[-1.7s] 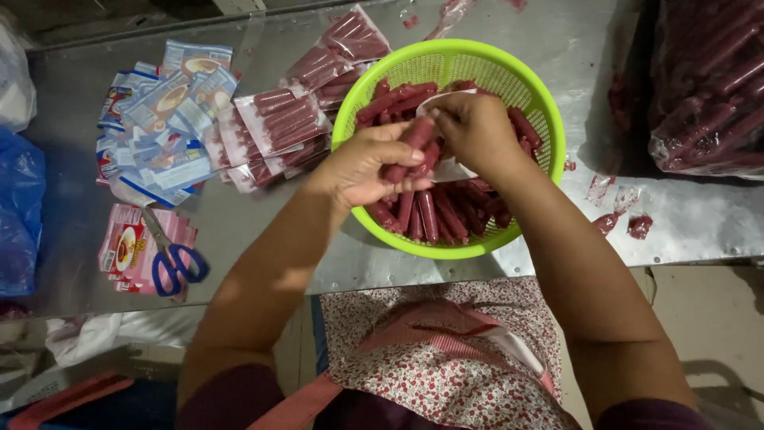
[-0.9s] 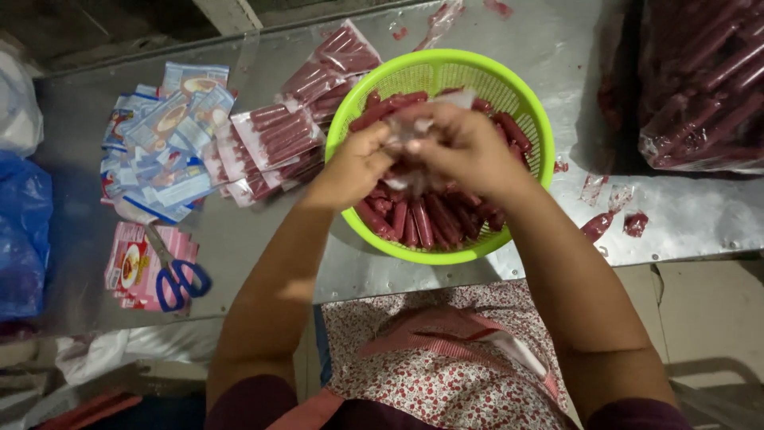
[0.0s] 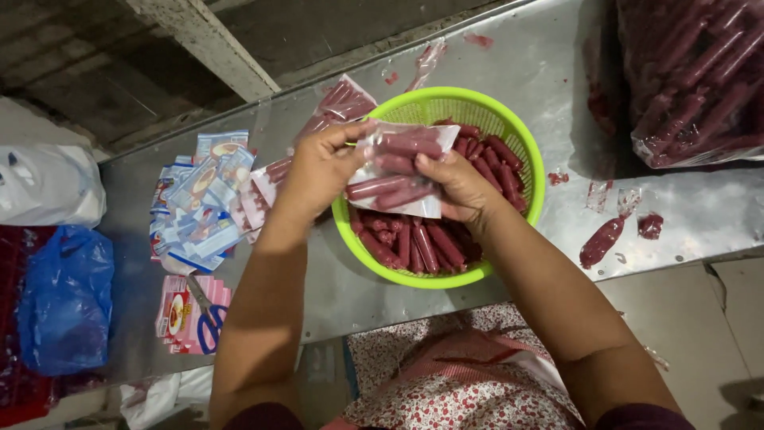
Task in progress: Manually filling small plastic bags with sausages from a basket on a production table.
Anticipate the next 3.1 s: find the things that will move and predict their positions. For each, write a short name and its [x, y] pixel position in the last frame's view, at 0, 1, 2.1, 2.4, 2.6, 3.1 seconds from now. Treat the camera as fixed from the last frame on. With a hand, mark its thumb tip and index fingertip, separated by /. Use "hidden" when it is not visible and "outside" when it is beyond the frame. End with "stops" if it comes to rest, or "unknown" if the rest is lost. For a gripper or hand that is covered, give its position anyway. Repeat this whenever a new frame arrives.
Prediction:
small plastic sausage bag: [400, 170] [427, 153] [243, 215] [164, 284] [178, 270] [261, 141]
handful of red sausages: [398, 171] [423, 158] [216, 261] [169, 285] [183, 271] [264, 140]
left hand: [372, 159]/[371, 123] [376, 165]/[378, 156] [238, 204]/[249, 202] [124, 278]/[133, 285] [145, 265]/[158, 265] [260, 147]/[253, 153]
right hand: [411, 161]/[392, 140] [422, 163]/[419, 136] [461, 125]/[432, 134] [443, 129]/[436, 139] [440, 141]/[437, 143] [449, 143]/[444, 144]

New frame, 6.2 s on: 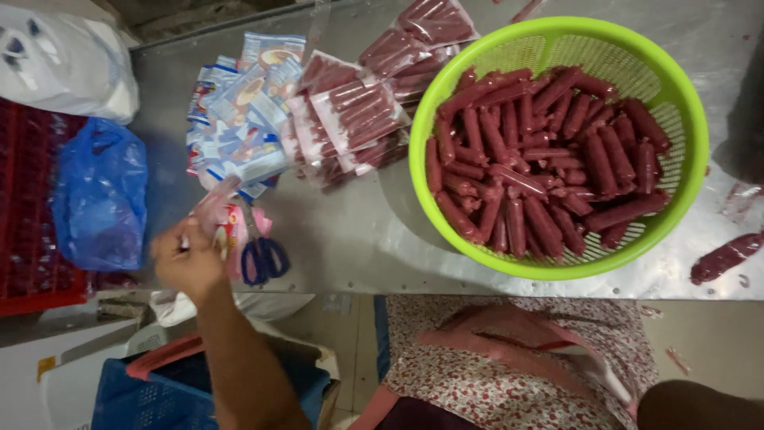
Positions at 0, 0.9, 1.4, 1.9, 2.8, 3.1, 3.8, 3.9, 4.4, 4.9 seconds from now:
small plastic sausage bag with pink label: [215, 209] [455, 172] [579, 176] [716, 96] outside outside [760, 139] [688, 128] [560, 123] [565, 119]
handful of red sausages: hidden hidden hidden hidden [608, 153] [625, 93] [568, 85] [553, 95] [499, 190] [497, 196]
left hand: [190, 218]/[186, 219] [393, 171]/[392, 170] [603, 177]/[591, 129] [655, 97]/[664, 71] [596, 173]/[608, 150] [607, 125]/[621, 102] [582, 106]/[586, 80] [569, 113]/[569, 89] [526, 196]/[527, 175] [526, 182]/[525, 170]

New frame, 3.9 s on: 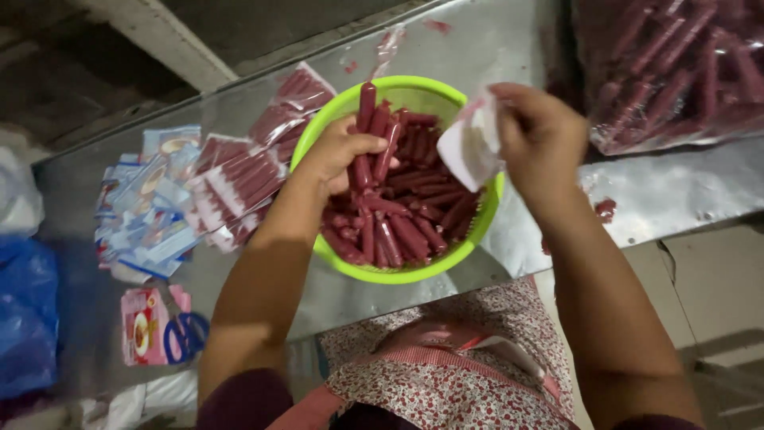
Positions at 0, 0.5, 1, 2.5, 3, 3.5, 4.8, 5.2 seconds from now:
small plastic sausage bag with pink label: [472, 141] [389, 159] [390, 156] [368, 148] [341, 145] [358, 135] [364, 153] [360, 161]
handful of red sausages: [374, 137] [356, 217] [359, 223] [379, 163] [348, 150] [359, 138] [368, 158] [366, 166]
left hand: [388, 148]/[386, 131] [373, 218]/[376, 201] [373, 207]/[376, 197] [355, 174]/[359, 147] [325, 134]/[327, 105] [333, 150]/[330, 119] [312, 134]/[306, 115] [322, 131]/[327, 128]
right hand: [500, 108]/[492, 92] [387, 146]/[376, 133] [375, 162]/[366, 154] [412, 111]/[413, 79] [353, 162]/[345, 130] [351, 172]/[346, 123] [385, 121]/[354, 125] [386, 125]/[358, 137]

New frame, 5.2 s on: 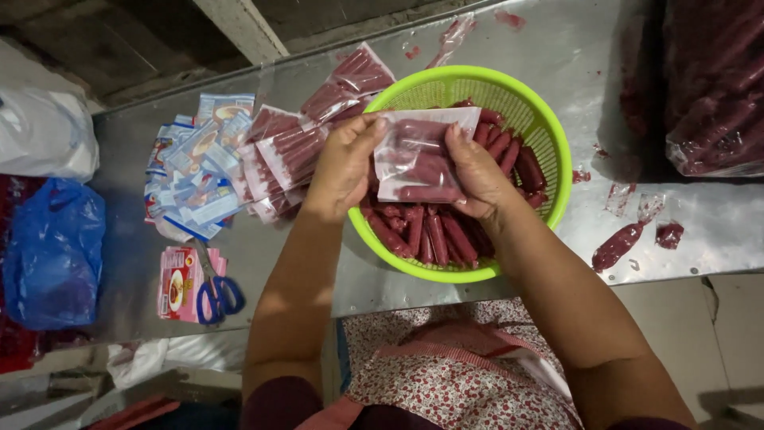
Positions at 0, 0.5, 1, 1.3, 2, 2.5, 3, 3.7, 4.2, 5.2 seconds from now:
small plastic sausage bag with pink label: [423, 155] [428, 141] [326, 124] [250, 99] [312, 126] stops
small plastic sausage bag with pink label: [181, 284] [181, 284] [181, 284] [181, 284] [181, 284] [182, 279] [171, 270] [363, 165] [493, 164] [557, 150]
handful of red sausages: [424, 161] [424, 151] [328, 124] [255, 99] [317, 125] stops
left hand: [384, 120]/[389, 118] [400, 121]/[398, 127] [286, 87]/[295, 80] [215, 79]/[223, 81] [194, 199]/[192, 192] [179, 282]/[164, 288] [146, 269]/[158, 276] [342, 163]/[342, 163] [472, 178]/[457, 151] [446, 258]/[477, 245]
right hand: [453, 121]/[417, 130] [463, 109]/[419, 119] [475, 106]/[445, 119] [464, 115]/[448, 121] [451, 134]/[446, 128] [443, 139]/[440, 132] [440, 144]/[437, 131] [407, 179]/[398, 169] [473, 153]/[488, 161] [584, 129]/[591, 117]

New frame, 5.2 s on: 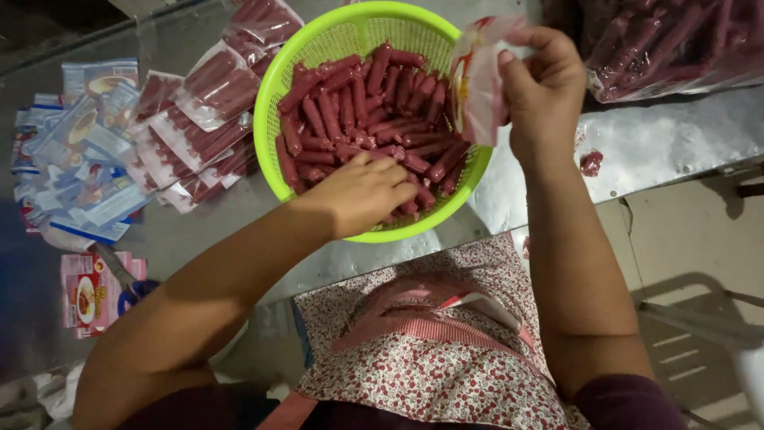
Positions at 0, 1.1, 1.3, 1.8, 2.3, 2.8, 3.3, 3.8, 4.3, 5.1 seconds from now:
small plastic sausage bag with pink label: [481, 81] [375, 96] [381, 89] [375, 116] [368, 121] [366, 93] [352, 114] [374, 103] [408, 103] [389, 127]
handful of red sausages: [400, 191] [356, 157] [359, 151] [361, 119] [371, 138] [366, 101] [358, 110] [376, 111] [409, 122] [389, 140]
single red sausage: hidden hidden hidden hidden hidden hidden hidden hidden [424, 66] [403, 93]
left hand: [384, 213]/[414, 195] [369, 163]/[381, 128] [366, 164]/[373, 130] [377, 124]/[369, 99] [352, 118]/[359, 90] [328, 122]/[338, 62] [317, 133]/[317, 77] [313, 87]/[310, 54] [332, 162]/[330, 152] [328, 105]/[317, 79]
right hand: [505, 55]/[511, 40] [390, 102]/[379, 89] [385, 109]/[374, 98] [381, 89]/[371, 84] [390, 81]/[388, 57] [396, 107]/[380, 86] [385, 120]/[348, 84] [388, 108]/[364, 59] [460, 79]/[398, 58] [405, 112]/[394, 99]

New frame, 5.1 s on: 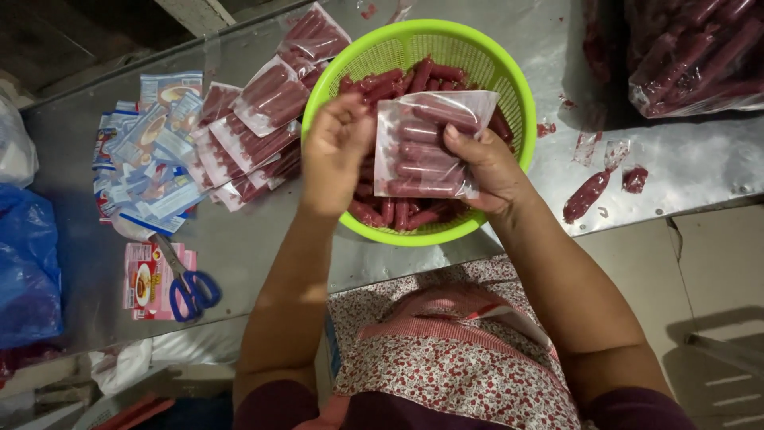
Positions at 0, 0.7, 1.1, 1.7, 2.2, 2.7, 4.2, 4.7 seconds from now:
small plastic sausage bag with pink label: [430, 143] [416, 152] [413, 158] [411, 161] [407, 161] [407, 165] [226, 120] [289, 73]
handful of red sausages: [427, 155] [414, 170] [412, 178] [414, 177] [408, 179] [410, 183] [229, 127] [292, 78]
single red sausage: [444, 111] [414, 126] [407, 133] [327, 140] [317, 172] [347, 162] hidden hidden
left hand: [373, 121]/[363, 97] [385, 143]/[371, 125] [383, 132]/[378, 138] [292, 143]/[294, 146] [328, 185]/[314, 155] [347, 181]/[345, 144] [197, 88]/[195, 94] [261, 57]/[242, 48]
right hand: [445, 128]/[434, 116] [442, 124]/[421, 131] [441, 124]/[419, 141] [448, 125]/[403, 147] [454, 122]/[418, 146] [449, 122]/[426, 149] [395, 263]/[385, 223] [400, 256]/[387, 230]

